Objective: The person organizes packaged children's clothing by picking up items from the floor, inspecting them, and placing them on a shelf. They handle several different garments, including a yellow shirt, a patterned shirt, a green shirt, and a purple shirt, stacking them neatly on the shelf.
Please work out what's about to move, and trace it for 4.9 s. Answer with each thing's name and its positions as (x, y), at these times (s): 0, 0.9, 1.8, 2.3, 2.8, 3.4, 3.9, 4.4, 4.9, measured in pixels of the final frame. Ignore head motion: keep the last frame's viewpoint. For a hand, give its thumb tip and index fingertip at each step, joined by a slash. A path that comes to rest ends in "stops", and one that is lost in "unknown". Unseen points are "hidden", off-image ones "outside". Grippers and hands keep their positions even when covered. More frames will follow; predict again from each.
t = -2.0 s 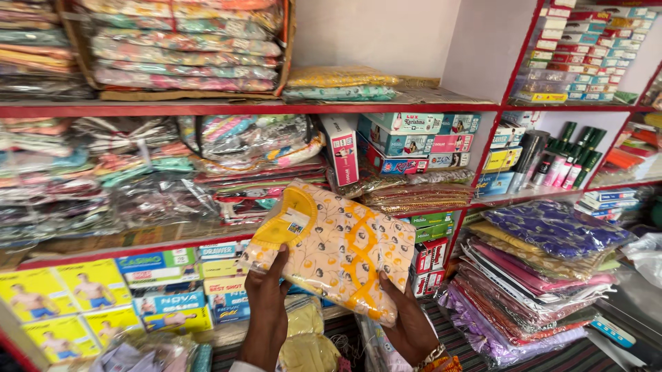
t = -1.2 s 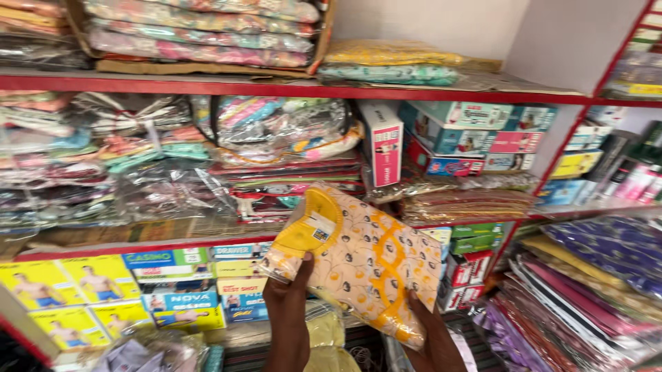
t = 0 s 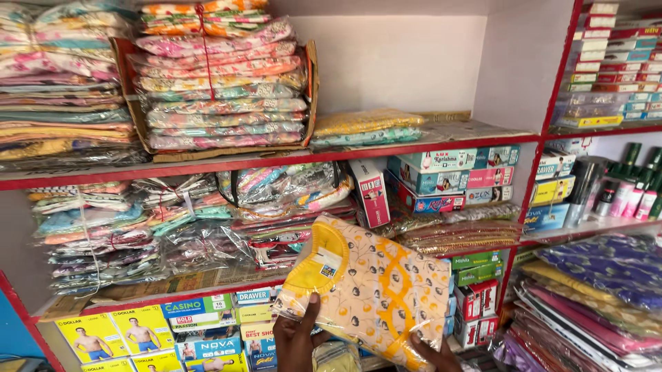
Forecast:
yellow patterned shirt in plastic packet: (367, 289) (416, 161) (367, 106) (374, 108) (375, 109) (371, 111) (370, 110) (374, 110) (372, 117)
left hand: (316, 298)/(313, 290) (364, 168)/(363, 174) (370, 125)/(355, 99) (360, 125)/(366, 108) (362, 127)/(362, 121) (361, 126)/(360, 121) (364, 124)/(357, 107) (382, 86)/(364, 83) (388, 105)/(367, 107)
right hand: (410, 322)/(414, 302) (461, 212)/(483, 194) (395, 118)/(423, 94) (393, 118)/(433, 99) (410, 106)/(428, 95) (407, 102)/(413, 103) (403, 105)/(411, 111) (406, 104)/(416, 95) (404, 108)/(408, 107)

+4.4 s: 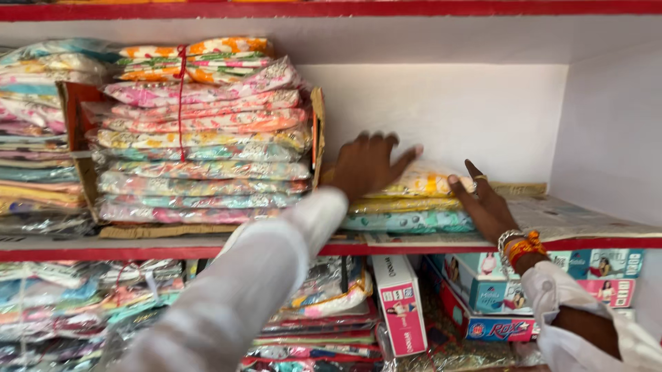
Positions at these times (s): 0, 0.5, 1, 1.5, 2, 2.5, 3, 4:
yellow patterned shirt in plastic packet: (409, 182) (407, 189) (410, 185) (394, 185) stops
left hand: (418, 154)/(393, 147) (427, 177)/(400, 176) (422, 191)/(396, 174) (376, 240)/(365, 186) (378, 278)/(354, 225) outside outside outside
right hand: (454, 179)/(471, 164) (453, 184)/(459, 180) (448, 183)/(456, 177) (459, 173)/(493, 163) outside/(400, 325) outside outside outside

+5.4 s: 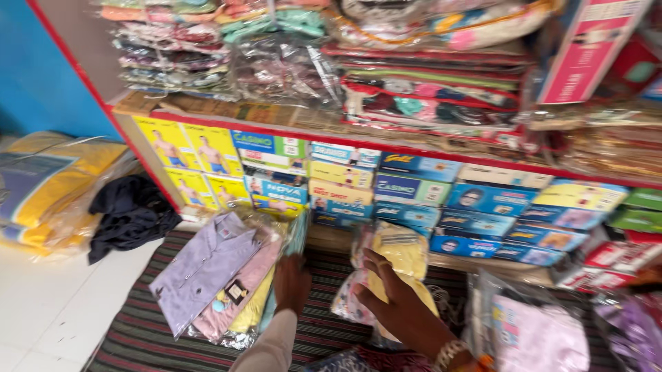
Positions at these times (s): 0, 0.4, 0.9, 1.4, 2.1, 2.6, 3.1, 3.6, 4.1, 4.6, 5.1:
teal green shirt in plastic packet: (291, 258) (357, 305) hidden hidden hidden outside outside outside outside outside outside
left hand: (299, 268)/(300, 259) (355, 209)/(355, 209) outside (412, 248)/(389, 210) (404, 230)/(404, 233) (401, 221)/(402, 225) (395, 220)/(399, 235) (388, 222)/(380, 201) (426, 267)/(424, 246) (435, 258)/(383, 254) (443, 265)/(404, 263)
right hand: (358, 289)/(367, 256) (390, 280)/(411, 250) (548, 293)/(489, 270) (566, 333)/(530, 312) (584, 303)/(549, 284) (594, 288)/(546, 284) (594, 288)/(556, 290) (573, 296)/(607, 267) (578, 294)/(573, 270) (578, 292)/(597, 270) (462, 317)/(473, 302)

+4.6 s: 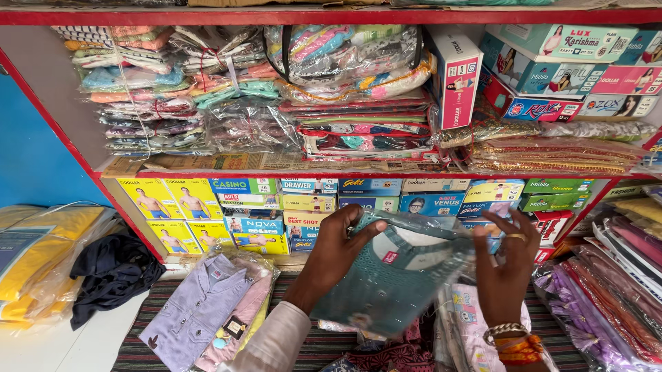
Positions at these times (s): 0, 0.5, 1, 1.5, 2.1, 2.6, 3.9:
teal green shirt in plastic packet: (391, 274) (372, 286) (383, 274) (391, 275) (411, 283) (419, 292) (408, 315)
left hand: (384, 225)/(350, 231) (389, 227)/(365, 233) (353, 200)/(351, 209) (355, 198)/(334, 221) (384, 223)/(345, 172) (401, 251)/(394, 233) (381, 236)/(385, 232)
right hand: (475, 233)/(485, 218) (413, 272)/(421, 264) (447, 257)/(440, 237) (469, 236)/(455, 231) (455, 239)/(448, 235) (445, 246)/(441, 237) (489, 243)/(479, 240)

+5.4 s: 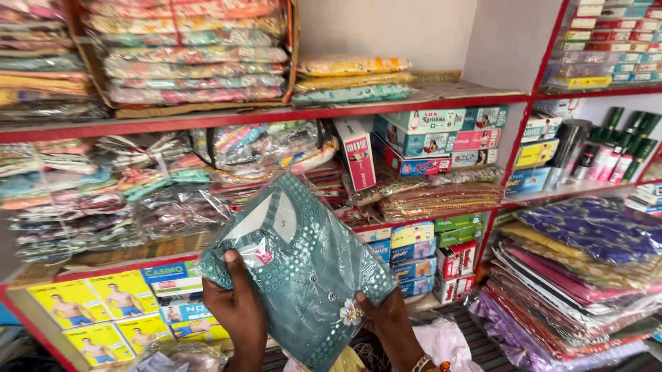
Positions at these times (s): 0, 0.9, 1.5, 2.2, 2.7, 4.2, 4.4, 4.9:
teal green shirt in plastic packet: (300, 271) (299, 173) (373, 104) (405, 13) (356, 55) (364, 55) stops
left hand: (231, 256)/(236, 247) (275, 164)/(269, 151) (312, 106)/(308, 98) (365, 9)/(355, 10) (329, 44)/(321, 49) (354, 72)/(350, 44) (355, 69)/(346, 43) (356, 67)/(340, 44)
right hand: (362, 295)/(373, 276) (329, 260)/(340, 156) (412, 154)/(383, 90) (454, 27)/outside (399, 68)/(425, 44) (417, 50)/(434, 44) (411, 46)/(422, 41) (403, 50)/(407, 47)

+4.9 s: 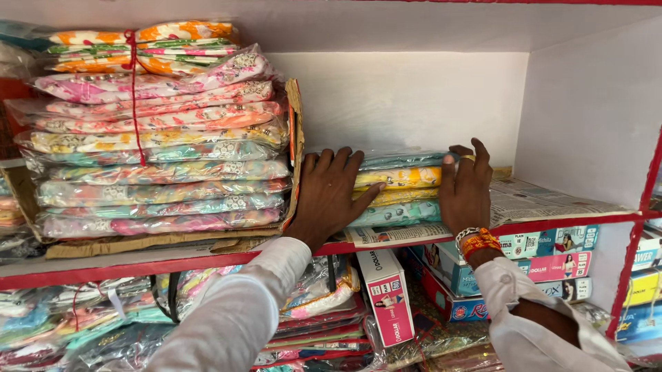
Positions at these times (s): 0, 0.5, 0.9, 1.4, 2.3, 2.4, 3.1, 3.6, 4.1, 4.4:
left hand: (381, 186)/(359, 156) (396, 128)/(366, 120) (386, 156)/(358, 170) (383, 230)/(361, 176) (381, 300)/(347, 237) (391, 333)/(381, 287) outside outside outside outside
right hand: (448, 158)/(453, 153) (439, 161)/(440, 156) (437, 160)/(437, 157) (436, 158)/(456, 166) (474, 298)/(502, 258) (438, 338)/(458, 299) outside outside outside outside

